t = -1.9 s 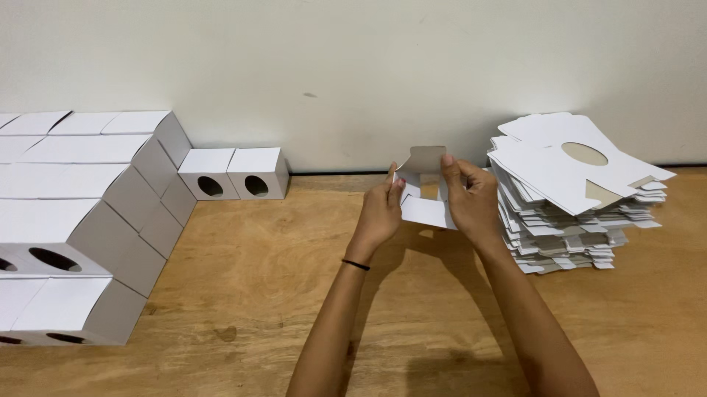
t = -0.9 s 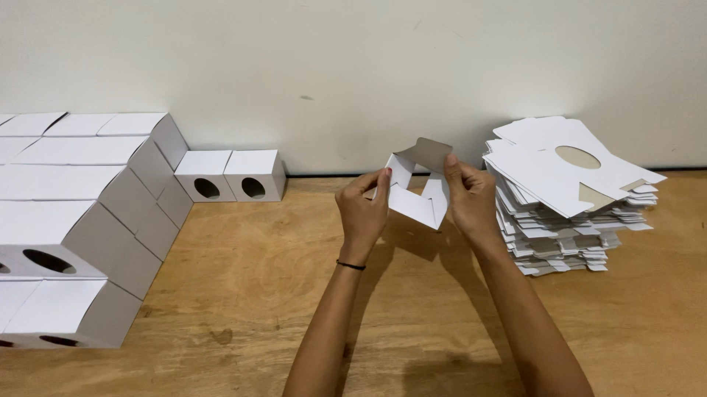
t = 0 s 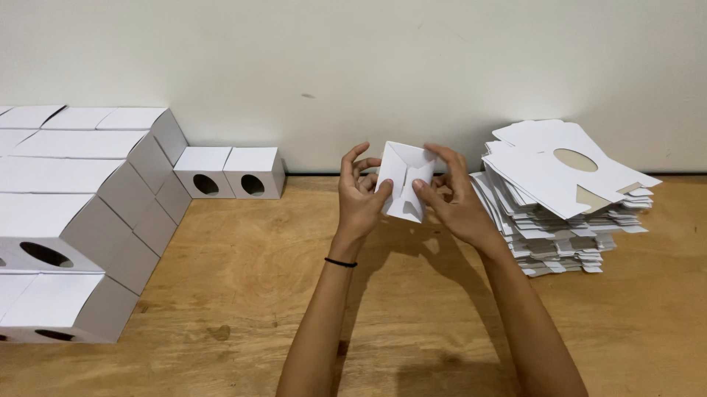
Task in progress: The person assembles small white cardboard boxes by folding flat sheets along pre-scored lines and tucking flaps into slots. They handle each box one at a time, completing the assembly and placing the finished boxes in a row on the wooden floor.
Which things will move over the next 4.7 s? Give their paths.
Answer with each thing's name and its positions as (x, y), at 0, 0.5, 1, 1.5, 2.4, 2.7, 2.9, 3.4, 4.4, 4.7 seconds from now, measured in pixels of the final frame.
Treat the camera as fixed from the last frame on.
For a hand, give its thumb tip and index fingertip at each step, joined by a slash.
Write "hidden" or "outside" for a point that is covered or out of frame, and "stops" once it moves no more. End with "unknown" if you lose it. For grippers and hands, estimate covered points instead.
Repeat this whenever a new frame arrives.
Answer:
white cardboard box with oval window: (405, 182) (406, 186) (403, 182) (412, 181) (390, 167) (389, 162) (395, 158) (439, 158) (419, 203) (419, 205)
left hand: (390, 189)/(366, 150) (394, 185)/(370, 153) (388, 178)/(367, 148) (408, 194)/(389, 149) (407, 190)/(380, 160) (408, 184)/(371, 159) (399, 186)/(363, 158) (376, 182)/(342, 144) (402, 201)/(405, 175) (394, 195)/(388, 203)
right hand: (417, 189)/(426, 157) (414, 196)/(423, 184) (416, 203)/(428, 157) (414, 199)/(435, 160) (425, 182)/(411, 179) (424, 180)/(419, 160) (455, 164)/(444, 153) (428, 196)/(491, 137) (444, 201)/(432, 179) (450, 199)/(435, 188)

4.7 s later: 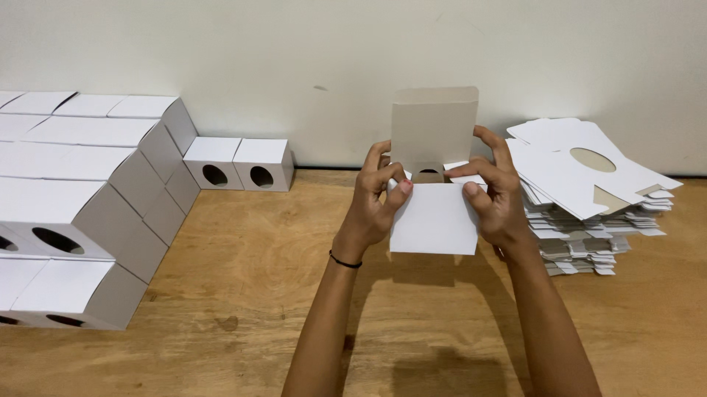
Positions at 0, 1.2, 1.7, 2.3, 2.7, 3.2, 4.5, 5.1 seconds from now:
white cardboard box with oval window: (434, 201) (447, 254) (462, 259) (465, 226) (439, 164) (452, 183) (443, 165) (440, 165)
left hand: (410, 190)/(402, 198) (389, 169)/(394, 225) (390, 172)/(403, 232) (432, 238)/(420, 159) (441, 225)/(406, 143) (450, 231)/(439, 153) (443, 205)/(444, 153) (442, 202)/(452, 152)
right hand: (467, 195)/(450, 183) (515, 169)/(496, 229) (523, 167)/(505, 225) (574, 228)/(510, 245) (499, 165)/(527, 137) (464, 182)/(496, 161) (447, 179)/(477, 169) (454, 168)/(444, 174)

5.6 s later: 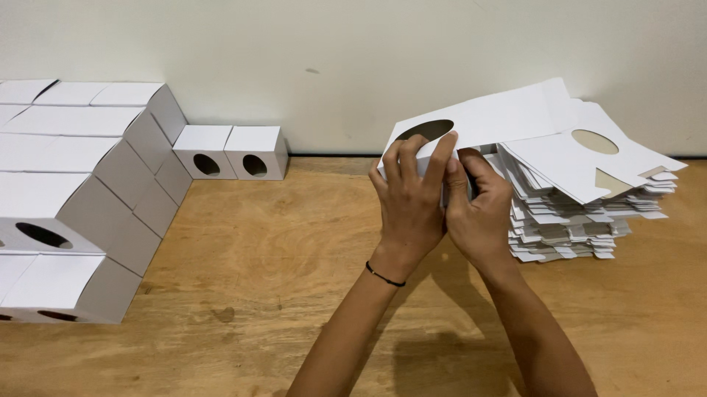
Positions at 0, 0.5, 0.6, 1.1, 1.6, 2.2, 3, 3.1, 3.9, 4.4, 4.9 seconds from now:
white cardboard box with oval window: (440, 152) (454, 162) (454, 160) (456, 156) (460, 115) (461, 106) (448, 114) (446, 113) (463, 111) (441, 131) (452, 147)
left hand: (442, 186)/(454, 139) (456, 224)/(459, 139) (456, 211)/(455, 141) (446, 165)/(451, 133) (443, 179)/(409, 128) (446, 165)/(449, 145) (439, 165)/(445, 164) (442, 168)/(448, 163) (450, 176)/(451, 163) (447, 176)/(404, 135) (452, 203)/(425, 134)
right hand: (453, 166)/(442, 181) (467, 161)/(456, 164) (462, 163)/(453, 171) (446, 170)/(442, 186) (456, 168)/(476, 143) (475, 156)/(481, 153) (464, 168)/(459, 162) (466, 168)/(462, 168) (475, 154)/(470, 154) (445, 162)/(449, 155) (435, 191)/(449, 153)

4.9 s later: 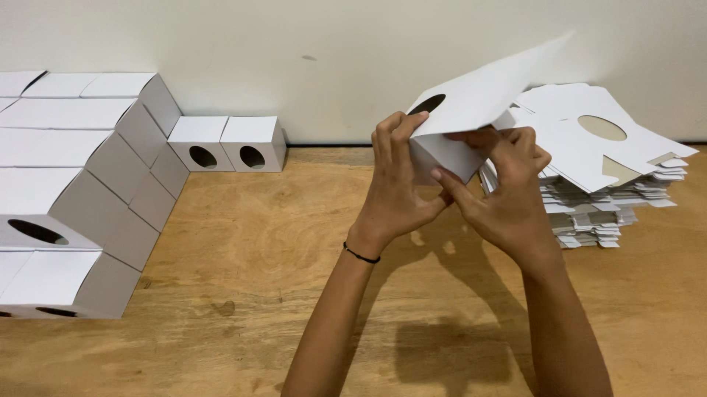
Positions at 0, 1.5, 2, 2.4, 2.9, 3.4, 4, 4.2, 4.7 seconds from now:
white cardboard box with oval window: (455, 135) (443, 155) (447, 200) (431, 206) (442, 172) (434, 177) (440, 185) (437, 187) (438, 178)
left hand: (455, 194)/(427, 122) (417, 157)/(412, 137) (397, 182)/(424, 136) (404, 194)/(412, 143) (421, 227)/(403, 116) (427, 168)/(425, 146) (441, 174)/(441, 167) (437, 167)/(436, 171) (395, 143)/(422, 143)
right hand: (437, 181)/(452, 141) (495, 158)/(491, 130) (480, 164)/(470, 145) (496, 193)/(447, 157) (470, 161)/(461, 138) (449, 168)/(462, 148) (442, 171)/(453, 164) (438, 173)/(447, 167) (469, 155)/(469, 144)

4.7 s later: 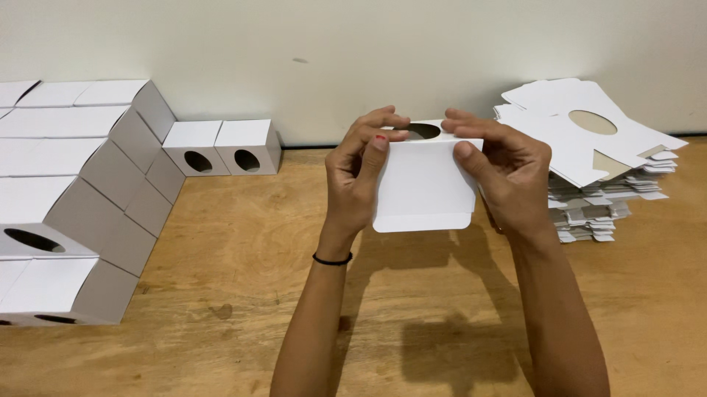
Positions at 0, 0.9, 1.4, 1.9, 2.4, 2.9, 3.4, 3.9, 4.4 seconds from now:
white cardboard box with oval window: (426, 176) (412, 183) (432, 173) (425, 176) (427, 174) (425, 170) (420, 173) (425, 179) (414, 177)
left hand: (381, 143)/(408, 142) (397, 158)/(387, 150) (428, 231)/(418, 139) (425, 195)/(405, 142) (419, 181)/(404, 140) (408, 154)/(411, 156) (419, 162)/(407, 156) (441, 195)/(409, 125) (431, 193)/(406, 141)
right hand: (456, 153)/(456, 142) (417, 243)/(401, 168) (447, 217)/(439, 153) (449, 183)/(443, 157) (443, 173)/(439, 158) (458, 159)/(446, 153) (452, 160)/(439, 156) (450, 172)/(443, 151) (449, 196)/(422, 172)

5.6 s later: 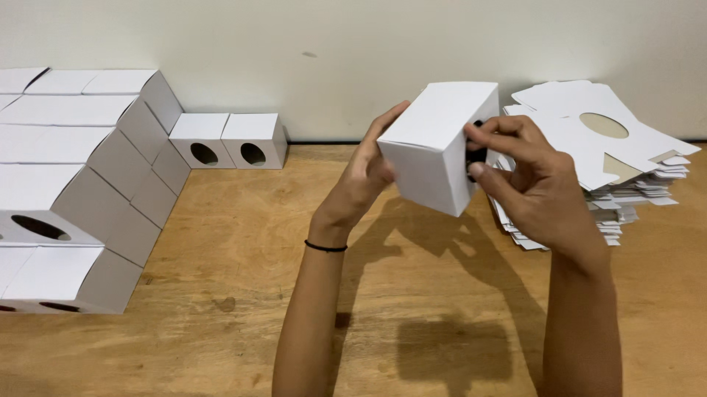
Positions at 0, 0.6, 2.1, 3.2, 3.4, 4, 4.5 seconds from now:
white cardboard box with oval window: hidden (394, 163) (270, 135) (331, 120) stops
flat white box blank with oval window: (599, 132) (599, 132) (599, 132) (588, 112) (590, 123) (480, 109) (513, 123)
flat white box blank with oval window: hidden hidden hidden hidden hidden (538, 129) (574, 136)
left hand: (393, 172)/(408, 111) (383, 156)/(371, 107) (316, 178)/(280, 156) (493, 178)/(497, 163) (475, 159)/(476, 155) (428, 136)/(439, 133) (439, 147)/(449, 144)
right hand: (476, 175)/(471, 132) (456, 157)/(453, 115) (326, 181)/(328, 155) (510, 167)/(533, 150) (505, 170)/(520, 163) (422, 195)/(445, 163) (471, 188)/(470, 158)

